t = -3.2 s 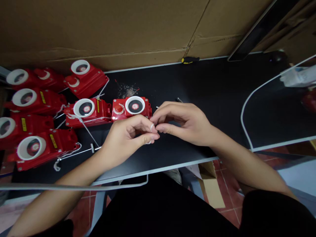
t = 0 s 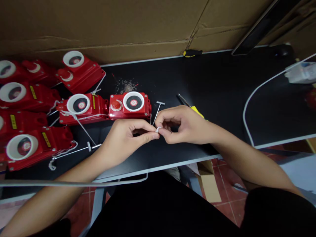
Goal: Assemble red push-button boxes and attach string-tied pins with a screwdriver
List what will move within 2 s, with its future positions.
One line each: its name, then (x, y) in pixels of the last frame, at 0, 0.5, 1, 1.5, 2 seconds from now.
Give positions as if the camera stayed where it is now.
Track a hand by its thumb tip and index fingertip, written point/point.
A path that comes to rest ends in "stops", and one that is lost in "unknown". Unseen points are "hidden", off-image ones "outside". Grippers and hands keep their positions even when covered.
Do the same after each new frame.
white string: (158, 130) (161, 129) (157, 125) (155, 123) (155, 123)
left hand: (159, 135)/(159, 136) (160, 132)/(163, 133) (163, 127)/(160, 130) (163, 126)/(157, 130) (159, 125)/(158, 128)
right hand: (158, 137)/(161, 136) (160, 135)/(166, 134) (156, 127)/(162, 129) (161, 123)/(155, 125) (159, 125)/(156, 127)

